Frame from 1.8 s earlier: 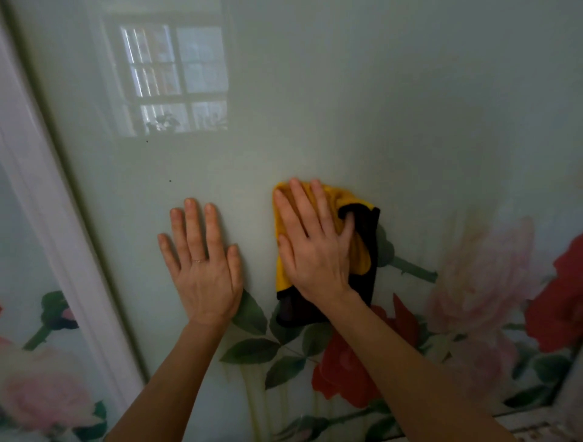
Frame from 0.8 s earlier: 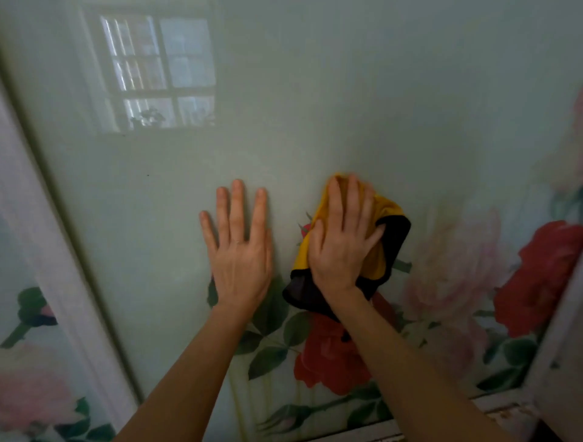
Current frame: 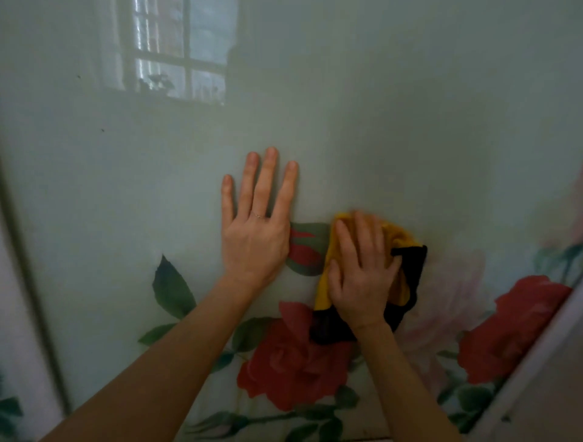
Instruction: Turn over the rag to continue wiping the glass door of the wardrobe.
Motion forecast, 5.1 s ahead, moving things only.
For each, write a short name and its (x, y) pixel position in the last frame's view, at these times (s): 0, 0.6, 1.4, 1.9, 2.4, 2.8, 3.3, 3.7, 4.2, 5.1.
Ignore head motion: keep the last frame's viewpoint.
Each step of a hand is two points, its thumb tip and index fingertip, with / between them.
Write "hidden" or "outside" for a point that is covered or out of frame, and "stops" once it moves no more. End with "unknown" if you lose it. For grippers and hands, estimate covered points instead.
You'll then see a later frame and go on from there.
yellow and black cleaning rag: (367, 275) (368, 258) (352, 269) (346, 268) (370, 212) (353, 267) (347, 267) (345, 265) (350, 269) (372, 291)
left hand: (271, 202)/(284, 162) (269, 200)/(282, 163) (278, 200)/(281, 164) (287, 198)/(281, 162) (278, 203)/(285, 164) (277, 202)/(286, 164) (275, 205)/(283, 168) (279, 206)/(294, 171) (279, 203)/(295, 166) (321, 220)/(332, 186)
right hand: (336, 252)/(342, 216) (346, 224)/(372, 191) (315, 250)/(304, 217) (308, 245)/(300, 210) (329, 182)/(347, 136) (319, 238)/(323, 206) (318, 252)/(324, 207) (327, 245)/(325, 207) (325, 242)/(330, 221) (337, 268)/(340, 236)

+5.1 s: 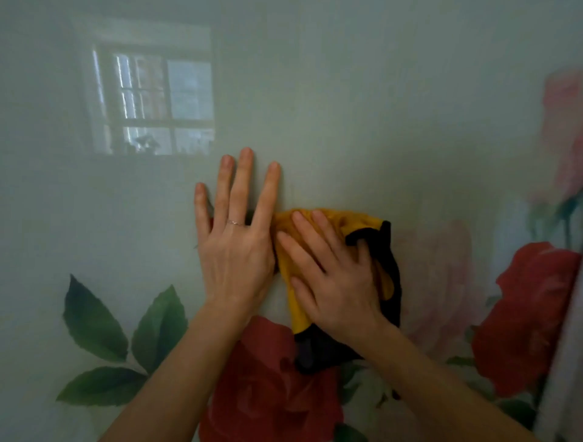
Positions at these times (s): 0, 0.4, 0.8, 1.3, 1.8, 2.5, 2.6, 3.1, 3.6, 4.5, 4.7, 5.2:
yellow and black cleaning rag: (339, 284) (339, 256) (356, 277) (371, 279) (408, 251) (461, 250) (453, 261) (483, 288) (506, 262) (515, 232) (513, 244) (563, 225)
left hand: (259, 203)/(264, 163) (251, 201)/(247, 157) (249, 208)/(245, 160) (307, 214)/(308, 172) (322, 211)/(334, 162) (332, 226)/(364, 168) (333, 223)/(365, 167) (324, 231)/(361, 171) (383, 224)/(412, 174) (426, 221)/(442, 171) (455, 211)/(470, 169) (468, 211)/(491, 169)
right hand: (295, 264)/(288, 223) (290, 232)/(276, 191) (310, 250)/(297, 214) (317, 259)/(316, 213) (359, 224)/(370, 178) (413, 223)/(428, 180) (416, 219)/(444, 179) (439, 258)/(458, 218) (458, 233)/(478, 192) (472, 197)/(494, 153) (463, 216)/(476, 171) (515, 197)/(536, 152)

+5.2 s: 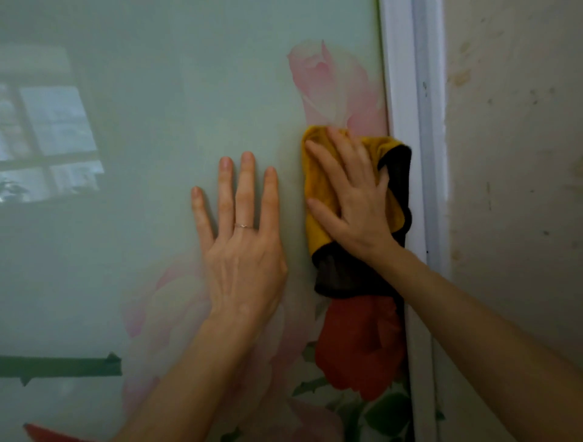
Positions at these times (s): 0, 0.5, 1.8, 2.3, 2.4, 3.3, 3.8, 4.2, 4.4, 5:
yellow and black cleaning rag: (357, 212) (369, 292) (385, 337) (376, 348) (364, 345) (322, 375) (268, 401) (226, 432) outside outside
left hand: (257, 219)/(259, 166) (250, 239)/(262, 186) (261, 271)/(276, 222) (262, 269)/(279, 224) (264, 271)/(278, 229) (222, 327)/(225, 285) (124, 379)/(142, 325) outside/(49, 390) outside/(46, 397) outside
right hand: (307, 191)/(315, 138) (324, 267)/(341, 219) (336, 336)/(331, 296) (329, 333)/(331, 293) (319, 316)/(334, 276) (276, 346)/(285, 307) (227, 356)/(242, 314) (182, 395)/(185, 353) (124, 441)/(109, 406) outside/(64, 424)

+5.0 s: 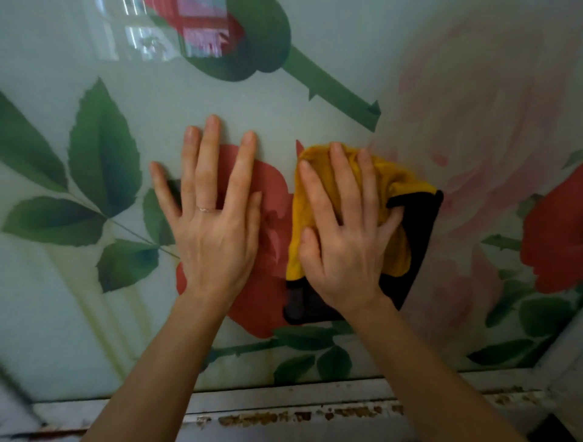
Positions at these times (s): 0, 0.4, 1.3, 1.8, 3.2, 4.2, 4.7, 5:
yellow and black cleaning rag: (358, 234) (298, 243) (321, 226) (238, 231) (116, 208) (63, 255) (40, 269) outside
left hand: (248, 183)/(237, 135) (211, 192)/(211, 148) (178, 198)/(180, 152) (134, 209)/(136, 166) (6, 222)/outside outside outside outside
right hand: (309, 215)/(311, 159) (251, 210)/(236, 166) (281, 192)/(290, 144) (192, 201)/(191, 150) (64, 167)/(38, 109) (20, 227)/outside outside outside

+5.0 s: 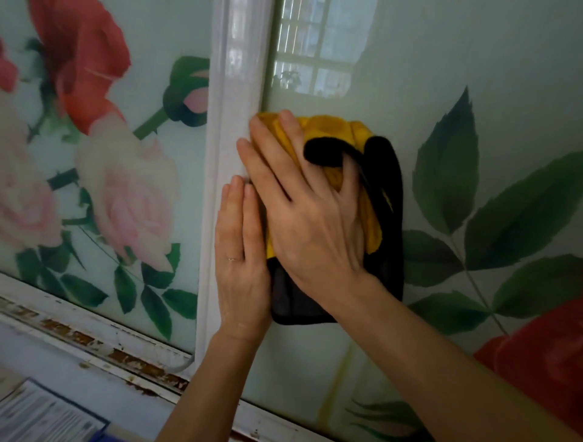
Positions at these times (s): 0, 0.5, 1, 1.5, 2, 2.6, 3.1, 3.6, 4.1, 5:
yellow and black cleaning rag: (332, 219) (326, 210) (332, 201) (302, 299) (321, 296) (398, 334) (433, 344) outside outside outside
left hand: (260, 224)/(243, 182) (257, 224)/(216, 187) (254, 228)/(225, 188) (223, 231)/(204, 191) (254, 243)/(241, 208) (308, 267)/(298, 232) (358, 287)/(354, 245) (406, 277)/(397, 234) (487, 299)/(505, 259) outside
right hand: (265, 179)/(255, 128) (269, 134)/(258, 135) (273, 133)/(262, 125) (264, 270)/(240, 222) (281, 256)/(281, 216) (355, 291)/(359, 254) (375, 309)/(397, 259) (557, 336)/outside outside outside

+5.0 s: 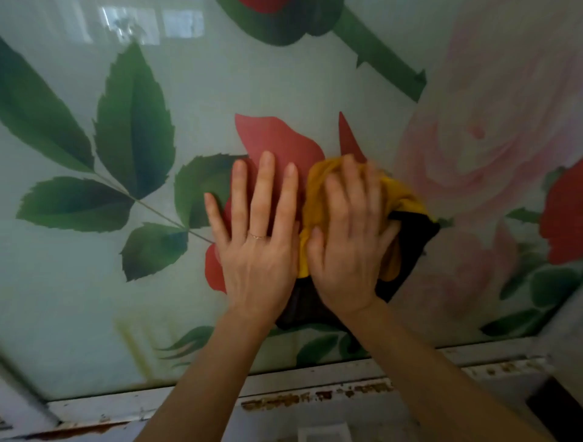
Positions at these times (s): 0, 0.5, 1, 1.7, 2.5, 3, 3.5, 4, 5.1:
yellow and black cleaning rag: (357, 243) (431, 240) (446, 242) (531, 237) (555, 234) (538, 259) (580, 243) outside (505, 312)
left hand: (287, 207)/(279, 166) (323, 210)/(323, 169) (376, 209)/(380, 169) (468, 191)/(480, 153) (499, 179)/(516, 141) (496, 182)/(538, 147) (499, 181)/(539, 152) (502, 214)/(543, 191) (434, 220)/(480, 198)
right hand: (322, 215)/(337, 170) (391, 210)/(393, 172) (405, 215)/(412, 176) (488, 213)/(500, 178) (528, 203)/(547, 172) (511, 229)/(539, 201) (564, 211)/outside (577, 212)/outside (487, 283)/(514, 271)

